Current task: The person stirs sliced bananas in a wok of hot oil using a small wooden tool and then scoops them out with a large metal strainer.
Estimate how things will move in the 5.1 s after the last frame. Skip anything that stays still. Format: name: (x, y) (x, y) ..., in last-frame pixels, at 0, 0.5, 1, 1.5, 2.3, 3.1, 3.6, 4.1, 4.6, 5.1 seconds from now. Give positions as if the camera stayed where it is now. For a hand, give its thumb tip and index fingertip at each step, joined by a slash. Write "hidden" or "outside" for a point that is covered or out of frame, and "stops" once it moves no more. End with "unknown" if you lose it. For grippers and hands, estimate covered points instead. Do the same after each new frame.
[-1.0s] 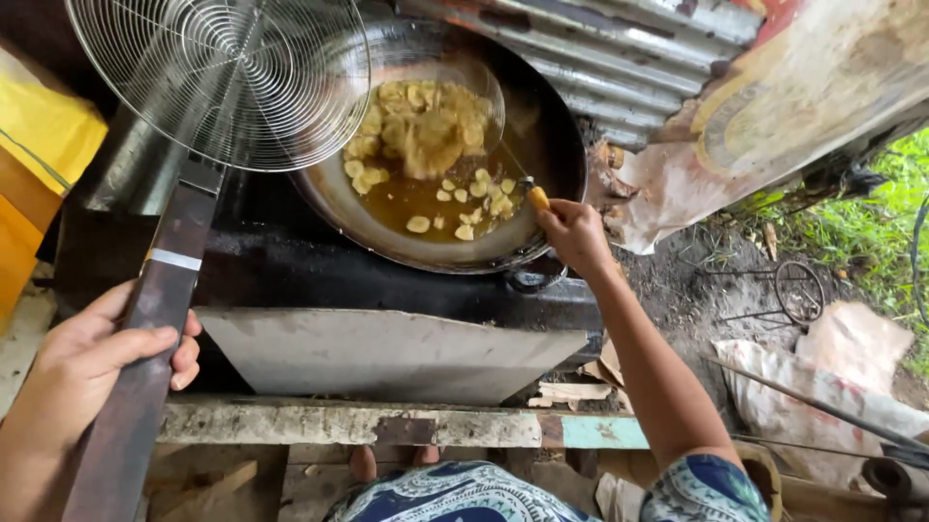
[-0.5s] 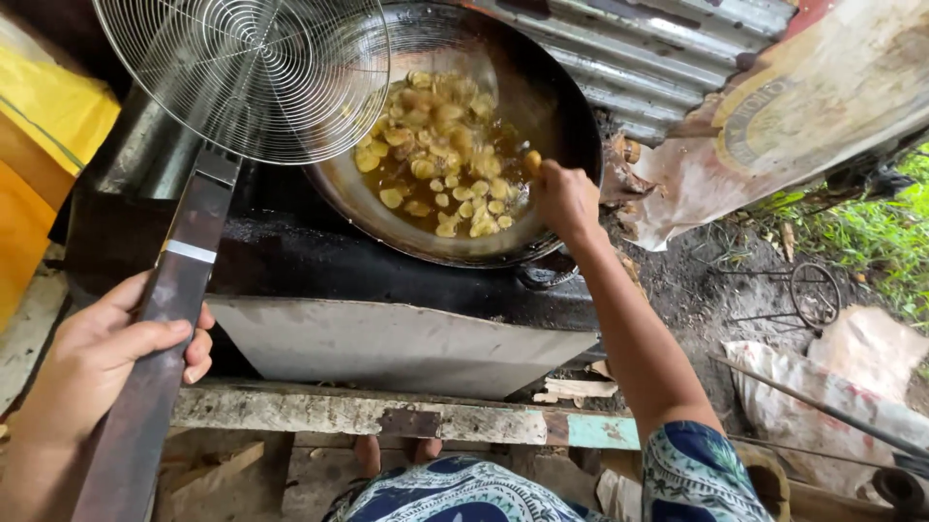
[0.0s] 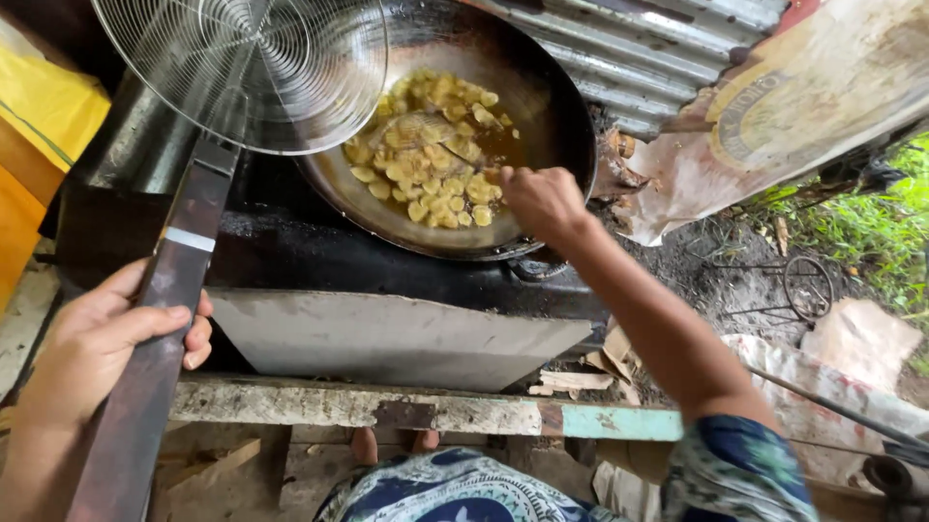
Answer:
large wire strainer with long dark handle: (216, 154) (212, 143) (190, 152) (222, 144) (224, 146) (222, 152) (216, 150) (208, 164) (209, 159) (219, 151)
small metal skimmer with wooden handle: (467, 160) (428, 189) (453, 140) (523, 201) (524, 165) (489, 154) (564, 163) (462, 190) (466, 154) (502, 150)
batch of banana slices: (428, 154) (438, 144) (414, 158) (445, 175) (445, 153) (434, 144) (438, 148) (410, 151) (436, 141) (434, 157)
left hand: (179, 309)/(198, 285) (176, 302)/(197, 284) (157, 309)/(177, 286) (177, 301)/(199, 270) (186, 300)/(206, 278) (185, 305)/(205, 284) (181, 311)/(202, 283) (175, 321)/(194, 292) (168, 322)/(190, 290) (174, 309)/(193, 278)
right hand: (515, 188)/(516, 174) (468, 220)/(468, 218) (475, 159)/(480, 154) (607, 223)/(612, 226) (579, 191)/(581, 185) (524, 162)/(526, 166) (596, 195)/(614, 221) (496, 206)/(491, 217) (490, 173)/(481, 184) (531, 192)/(536, 213)

